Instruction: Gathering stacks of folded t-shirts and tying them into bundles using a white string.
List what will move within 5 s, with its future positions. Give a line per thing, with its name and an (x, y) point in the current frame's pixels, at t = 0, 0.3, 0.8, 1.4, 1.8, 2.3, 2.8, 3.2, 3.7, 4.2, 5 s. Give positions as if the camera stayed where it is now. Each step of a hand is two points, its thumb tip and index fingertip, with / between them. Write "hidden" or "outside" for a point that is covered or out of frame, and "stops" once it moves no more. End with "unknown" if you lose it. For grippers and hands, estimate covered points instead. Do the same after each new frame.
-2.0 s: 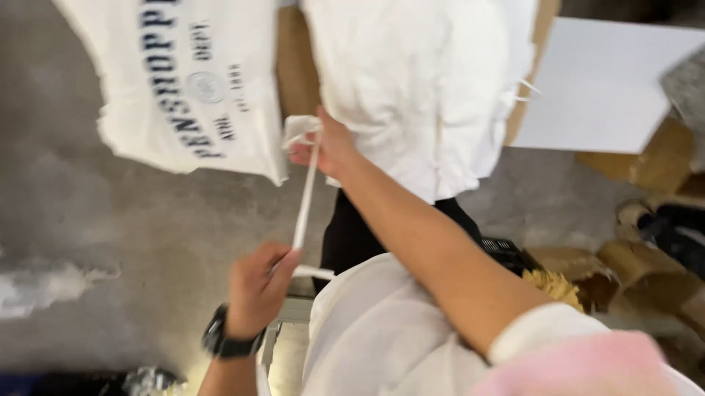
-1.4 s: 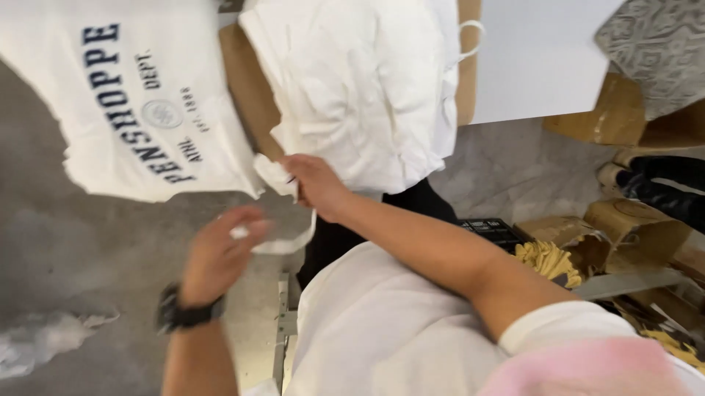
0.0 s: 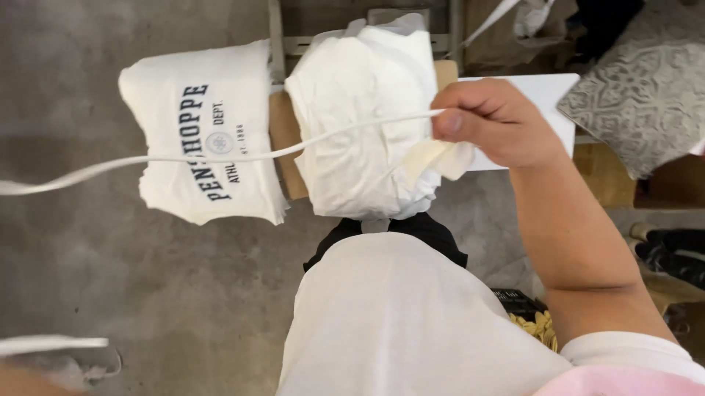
white fabric tie string: (363, 126) (442, 149) (467, 139) (420, 133) (440, 130) (479, 170) (463, 153) (463, 170) (448, 192) (237, 148) (262, 128)
stack of plain white shirts: (361, 126) (361, 126) (361, 126) (361, 126) (361, 126) (361, 126) (361, 126) (361, 126) (361, 126) (361, 126) (377, 96)
left hand: (166, 149)/(107, 85) (443, 169)/(427, 105) (459, 135)/(443, 148) (357, 139)/(345, 132) (388, 129)/(373, 139) (447, 159)/(449, 148) (445, 136)/(439, 145) (404, 180)/(365, 185) (306, 226)/(283, 237) (120, 143)/(116, 140) (374, 122)/(374, 110)
right hand: (435, 116)/(429, 134) (442, 111)/(427, 125) (483, 126)/(459, 108) (610, 158)/(609, 160) (575, 208)/(561, 202) (469, 145)/(456, 151) (462, 163)/(456, 165) outside/(677, 153) (660, 134)/(652, 136) (364, 157)/(370, 132) (419, 126)/(416, 119)

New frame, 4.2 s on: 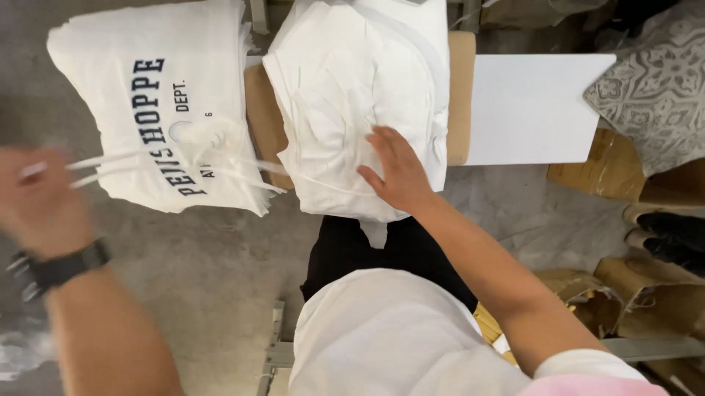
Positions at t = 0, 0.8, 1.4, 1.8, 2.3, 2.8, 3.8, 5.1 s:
white fabric tie string: (207, 145) (221, 150) stops
stack of plain white shirts: (358, 110) (380, 90) (385, 87) (378, 89) (381, 100) (389, 102) (372, 92) (355, 120)
left hand: (54, 149)/(47, 148) (373, 117)/(374, 102) (427, 99)/(426, 54) (304, 85)/(304, 79) (363, 77)/(363, 80) (378, 61)/(373, 59) (359, 114)/(347, 67) (378, 181)/(368, 187)
right hand: (360, 167)/(367, 136) (425, 124)/(423, 114) (410, 150)/(413, 124) (430, 138)/(431, 119) (417, 149)/(427, 149) (431, 144)/(433, 149) (432, 142)/(436, 144) (399, 156)/(405, 155)

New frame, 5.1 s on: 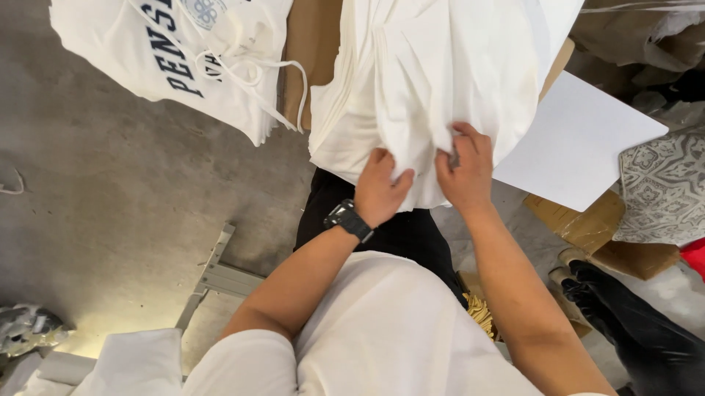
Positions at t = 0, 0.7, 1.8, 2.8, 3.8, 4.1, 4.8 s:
stack of plain white shirts: (430, 93) (429, 99) (459, 60) (466, 72) (465, 89) (467, 81) (458, 93)
left hand: (412, 166)/(396, 167) (468, 173)/(463, 163) (451, 90)/(475, 75) (439, 76)/(441, 60) (486, 110)/(475, 113) (499, 91)/(488, 87) (462, 100)/(493, 86)
right hand: (446, 150)/(452, 151) (499, 137)/(487, 136) (455, 113)/(469, 101) (415, 144)/(406, 141) (418, 133)/(412, 128) (442, 125)/(460, 92) (461, 155)/(468, 146)

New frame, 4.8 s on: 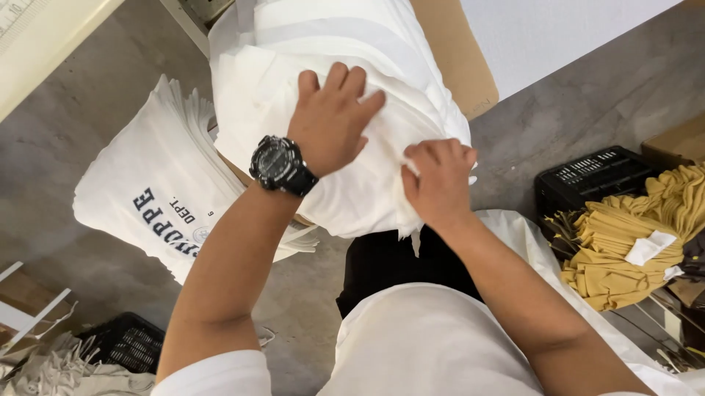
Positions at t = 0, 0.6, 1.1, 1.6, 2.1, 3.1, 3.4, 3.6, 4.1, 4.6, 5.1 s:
stack of plain white shirts: (352, 137) (348, 139) (347, 133) (357, 137) (351, 131) (351, 128) (347, 130) (343, 129) (339, 125) (311, 133) (318, 129)
left hand: (363, 135)/(369, 103) (331, 196)/(343, 185) (372, 114)/(376, 99) (357, 127)/(361, 125) (305, 103)/(301, 99) (293, 91)/(260, 67) (292, 94)/(270, 96) (283, 94)/(278, 85) (273, 85)/(268, 66) (264, 92)/(257, 69) (263, 130)/(260, 129)
right hand: (411, 167)/(407, 157) (401, 128)/(417, 119) (404, 152)/(404, 153) (415, 145)/(436, 131) (429, 143)/(431, 146) (431, 139)/(440, 135) (437, 136)/(447, 135) (438, 136)/(450, 134) (438, 136)/(448, 134) (305, 110)/(329, 103) (316, 78)/(316, 74)

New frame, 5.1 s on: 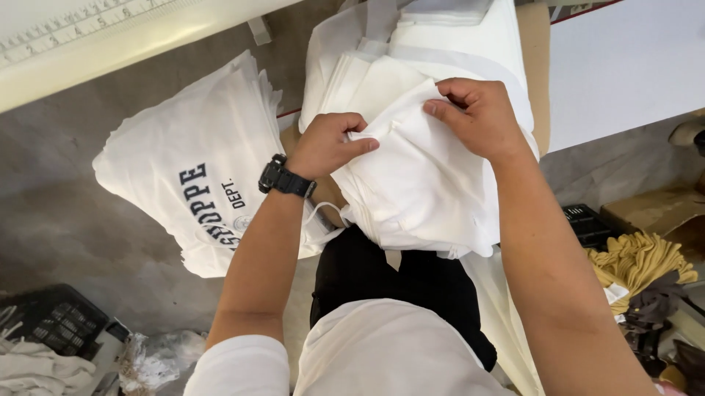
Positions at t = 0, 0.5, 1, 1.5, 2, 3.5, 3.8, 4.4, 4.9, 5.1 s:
stack of plain white shirts: (424, 154) (413, 151) (410, 148) (435, 149) (437, 158) (445, 155) (431, 156) (427, 160) (430, 158) (436, 165)
left hand: (373, 142)/(364, 139) (356, 139)/(353, 132) (347, 123)/(344, 117) (374, 96)/(359, 102) (389, 96)/(373, 110) (398, 103)/(391, 89) (390, 125)/(383, 124) (401, 200)/(409, 197) (427, 174)/(410, 175) (464, 137)/(446, 131)
right hand: (432, 107)/(433, 103) (417, 91)/(423, 87) (394, 71)/(410, 75) (497, 201)/(513, 196) (502, 222)/(500, 217) (487, 205)/(511, 202) (499, 213)/(507, 204) (445, 240)/(475, 238) (464, 248)/(468, 244) (469, 254)/(468, 250)

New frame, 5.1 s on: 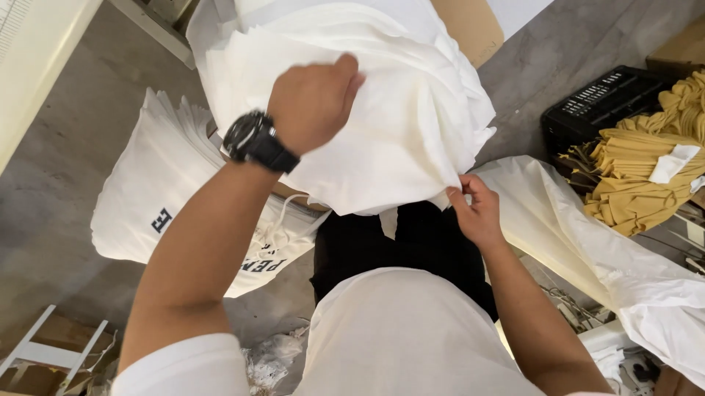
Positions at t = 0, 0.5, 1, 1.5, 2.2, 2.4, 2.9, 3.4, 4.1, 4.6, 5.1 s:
stack of plain white shirts: (363, 116) (369, 116) (384, 115) (386, 115) (374, 114) (370, 118) (353, 110) (367, 97) (347, 101) (343, 103) (336, 107)
left hand: (359, 77)/(342, 78) (370, 73)/(358, 65) (362, 78)/(364, 46) (361, 98)/(344, 66) (343, 104)/(312, 70) (299, 127)/(282, 105) (273, 93)/(245, 61) (213, 96)/(207, 104) (269, 104)/(258, 110) (243, 114)/(228, 110) (238, 123)/(222, 116)
right hand: (452, 189)/(450, 185) (444, 196)/(444, 194) (438, 188)/(452, 174) (437, 195)/(438, 185) (437, 196)/(440, 185) (439, 195)/(438, 191) (450, 189)/(448, 181) (450, 185)/(452, 173) (452, 182)/(456, 169) (451, 178)/(473, 165) (427, 85)/(439, 71)

